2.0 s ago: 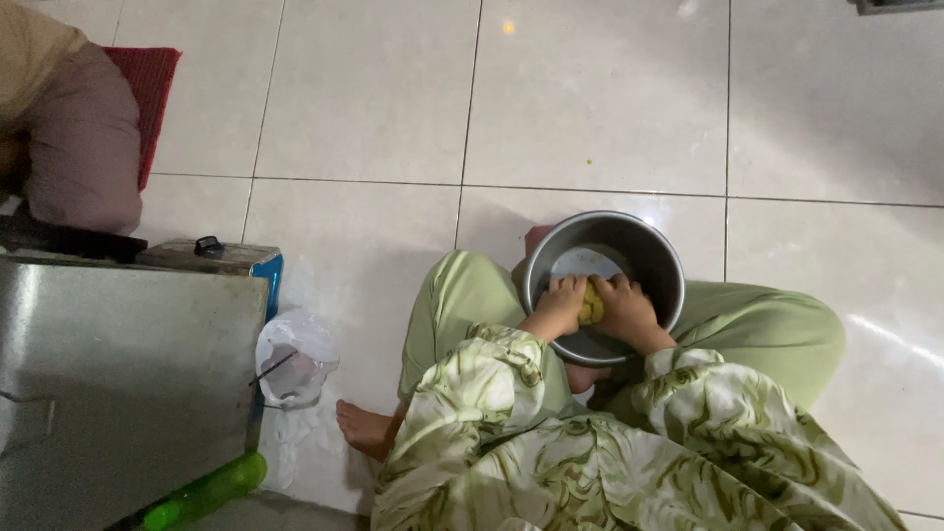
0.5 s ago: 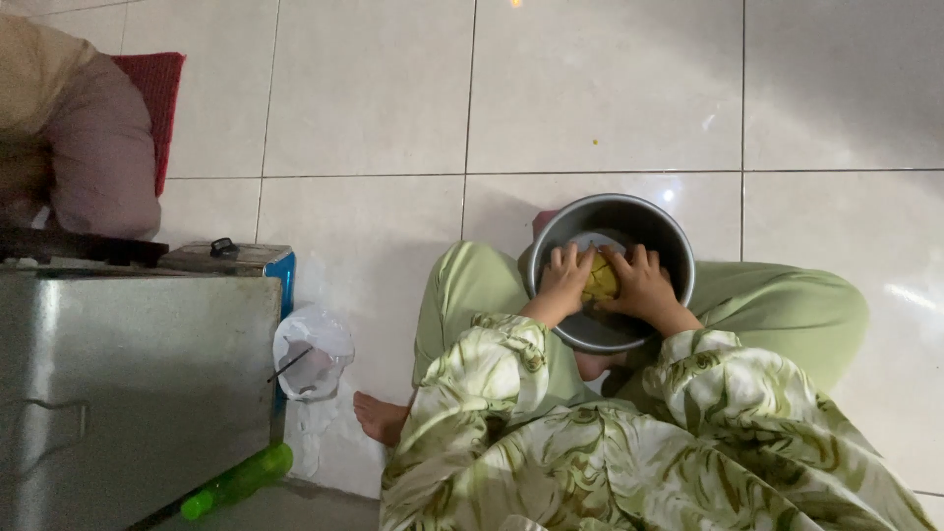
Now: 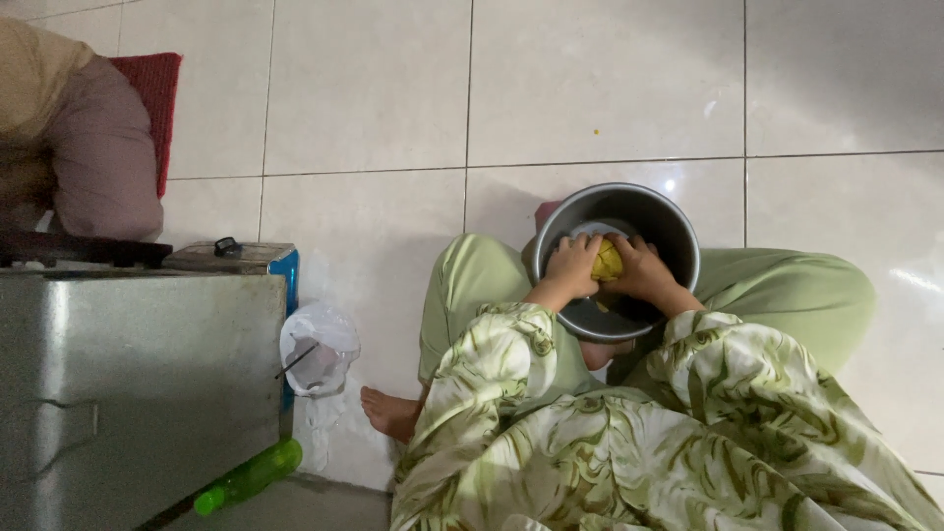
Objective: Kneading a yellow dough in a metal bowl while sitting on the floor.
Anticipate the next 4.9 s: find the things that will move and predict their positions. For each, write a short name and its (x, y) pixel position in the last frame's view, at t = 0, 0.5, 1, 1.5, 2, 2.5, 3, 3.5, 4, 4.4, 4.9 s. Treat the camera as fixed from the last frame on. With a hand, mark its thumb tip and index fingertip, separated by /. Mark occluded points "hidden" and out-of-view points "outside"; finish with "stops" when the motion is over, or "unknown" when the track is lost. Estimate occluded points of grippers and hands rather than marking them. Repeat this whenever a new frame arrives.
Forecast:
yellow dough: (606, 261) (610, 264) (613, 261) (611, 268) (614, 257) (625, 259) (623, 269) (623, 285) (622, 282) (630, 254) (618, 274)
round metal bowl: (615, 263) (615, 263) (615, 263) (615, 263) (615, 263) (637, 262) stops
left hand: (591, 284)/(597, 237) (594, 283)/(604, 235) (593, 275)/(606, 240) (589, 283)/(600, 241) (602, 276)/(612, 232) (589, 225)/(594, 198) (590, 231)/(595, 201) (589, 235)/(594, 205) (588, 235)/(593, 206) (581, 236)/(582, 203) (580, 236)/(581, 209)
right hand: (602, 289)/(609, 236) (613, 295)/(616, 238) (613, 286)/(619, 238) (609, 295)/(617, 240) (618, 284)/(624, 237) (604, 273)/(611, 231) (620, 309)/(581, 249) (642, 315)/(602, 269) (602, 293)/(581, 268) (614, 262)/(620, 211) (598, 276)/(587, 238)

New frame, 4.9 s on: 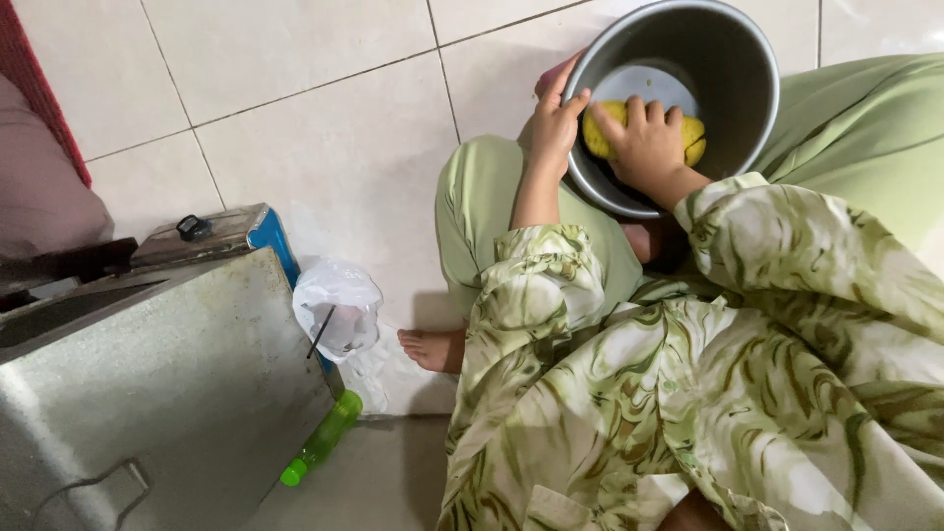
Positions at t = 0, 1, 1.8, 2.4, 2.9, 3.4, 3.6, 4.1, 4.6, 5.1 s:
yellow dough: (643, 136) (646, 128) (633, 117) (640, 133) (637, 91) (629, 123) (628, 93) (648, 67) (615, 101) (623, 82)
round metal bowl: (668, 109) (669, 125) (662, 101) (661, 104) (660, 97) (658, 100) (660, 92) (656, 87) stops
left hand: (585, 99)/(580, 59) (585, 108)/(586, 66) (574, 107)/(565, 57) (579, 107)/(567, 58) (575, 107)/(555, 61) (573, 113)/(559, 70) (571, 112)/(556, 69) stops
right hand: (617, 143)/(595, 99) (626, 151)/(639, 82) (629, 142)/(600, 86) (620, 160)/(582, 132) (617, 98)/(627, 36) (607, 139)/(582, 91) (608, 109)/(604, 50) (636, 116)/(621, 52) (604, 151)/(589, 76) (606, 100)/(619, 30)

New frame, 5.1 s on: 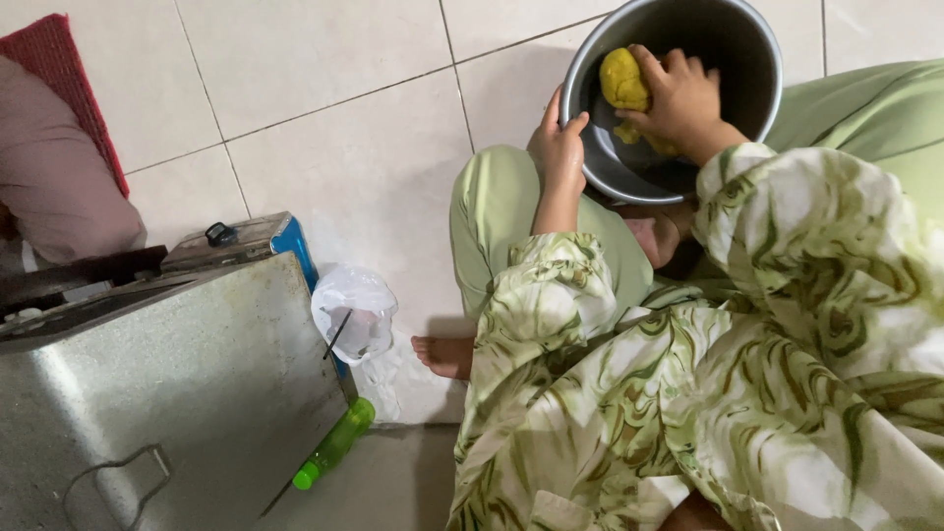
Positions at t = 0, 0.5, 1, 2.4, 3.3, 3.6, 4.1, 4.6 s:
yellow dough: (640, 94) (638, 122) (640, 114) (648, 127) (669, 105) (654, 100) (652, 90) (659, 90)
left hand: (582, 123)/(566, 85) (581, 121)/(568, 82) (590, 135)/(610, 94) (623, 150)/(628, 95) (606, 86)/(604, 66) (604, 90)/(595, 76) (606, 85)/(626, 103) (622, 77)/(611, 84)
right hand: (624, 113)/(635, 45) (671, 154)/(656, 84) (677, 128)/(654, 83) (650, 164)/(636, 104) (667, 146)/(660, 87) (650, 128)/(643, 81) (649, 113)/(660, 53) (648, 132)/(643, 79)

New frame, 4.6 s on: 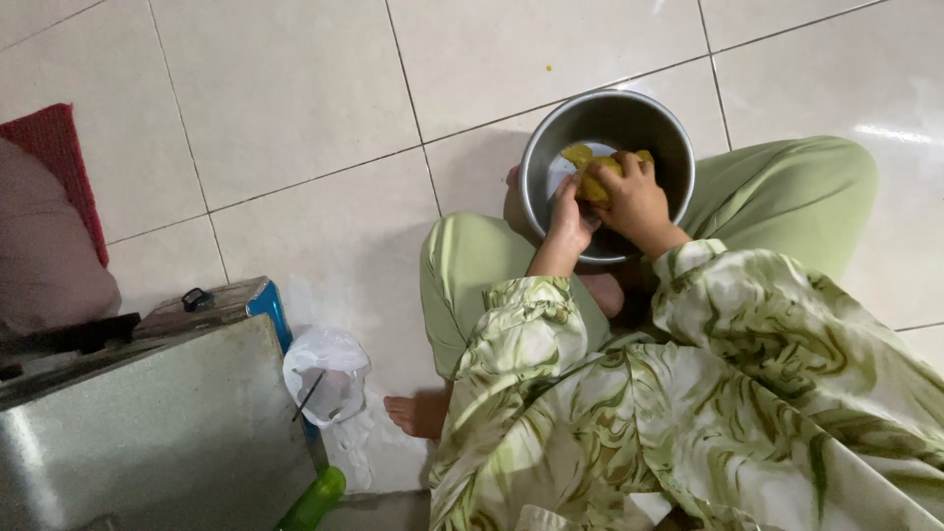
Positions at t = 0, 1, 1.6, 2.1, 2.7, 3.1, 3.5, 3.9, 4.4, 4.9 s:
yellow dough: (608, 177) (605, 189) (618, 177) (599, 176) (588, 187) (577, 191) (578, 186) (575, 193) (580, 195) (583, 198)
left hand: (576, 166)/(568, 170) (569, 168)/(568, 179) (579, 159)/(576, 143) (545, 171)/(561, 173) (559, 181)/(557, 174) (583, 202)/(559, 162) (586, 197)/(562, 163) (578, 221)/(545, 181) (587, 200)/(571, 173) (595, 179)/(564, 166)
right hand: (600, 211)/(594, 168) (596, 188)/(612, 165) (601, 209)/(602, 173) (608, 195)/(613, 157) (618, 202)/(615, 170) (598, 215)/(592, 166) (605, 211)/(601, 174) (604, 197)/(606, 171) (599, 182)/(609, 167) (594, 169)/(615, 173)

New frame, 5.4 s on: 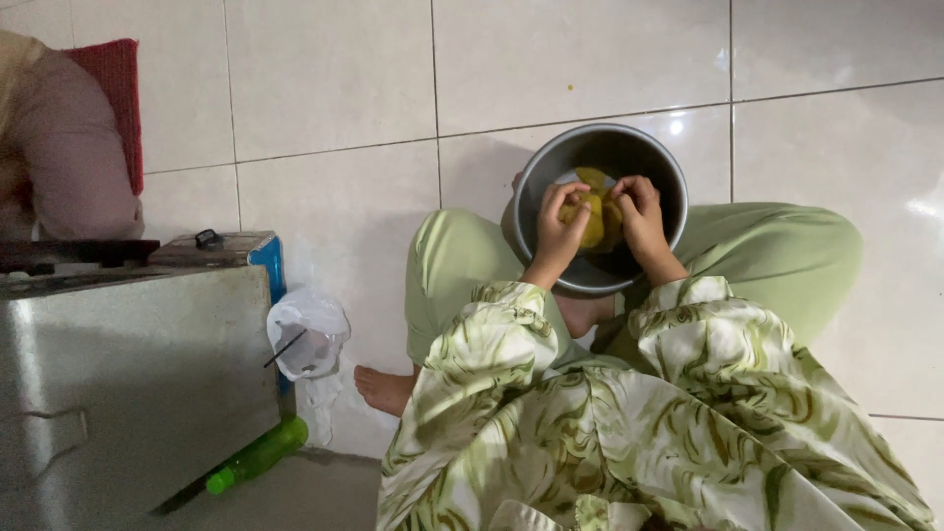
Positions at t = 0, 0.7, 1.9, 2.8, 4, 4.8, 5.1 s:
left hand: (588, 207)/(589, 190) (592, 212)/(580, 190) (574, 194)/(599, 195) (542, 180)/(550, 172) (585, 203)/(580, 182) (557, 188)/(567, 167) (565, 191)/(573, 174)
right hand: (617, 200)/(614, 194) (601, 209)/(609, 184) (571, 199)/(581, 211) (595, 217)/(624, 179) (588, 239)/(616, 230) (581, 217)/(592, 188) (580, 182)/(595, 163)

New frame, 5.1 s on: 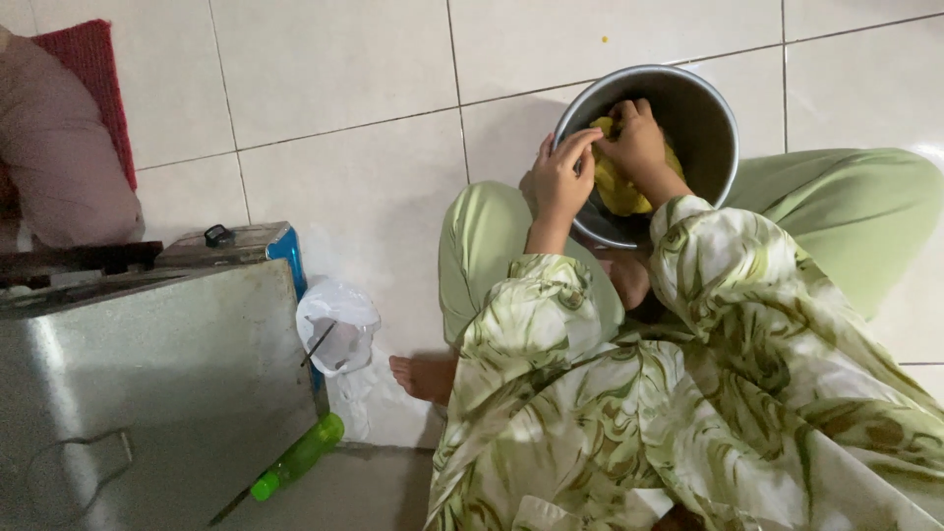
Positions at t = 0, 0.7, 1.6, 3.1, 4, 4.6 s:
yellow dough: (633, 174) (645, 168) (648, 181) (621, 159) (609, 156) (606, 154)
round metal bowl: (646, 158) (657, 162) (661, 166) (613, 170) (607, 163) (609, 159)
left hand: (586, 151)/(596, 131) (571, 135)/(575, 111) (580, 149)/(578, 116) (648, 183)/(636, 123) (638, 184)/(626, 121) (619, 214)/(649, 141)
right hand: (599, 137)/(615, 114) (610, 169)/(626, 166) (594, 203)/(605, 174) (694, 148)/(697, 104) (686, 142)/(696, 93) (687, 143)/(698, 94)

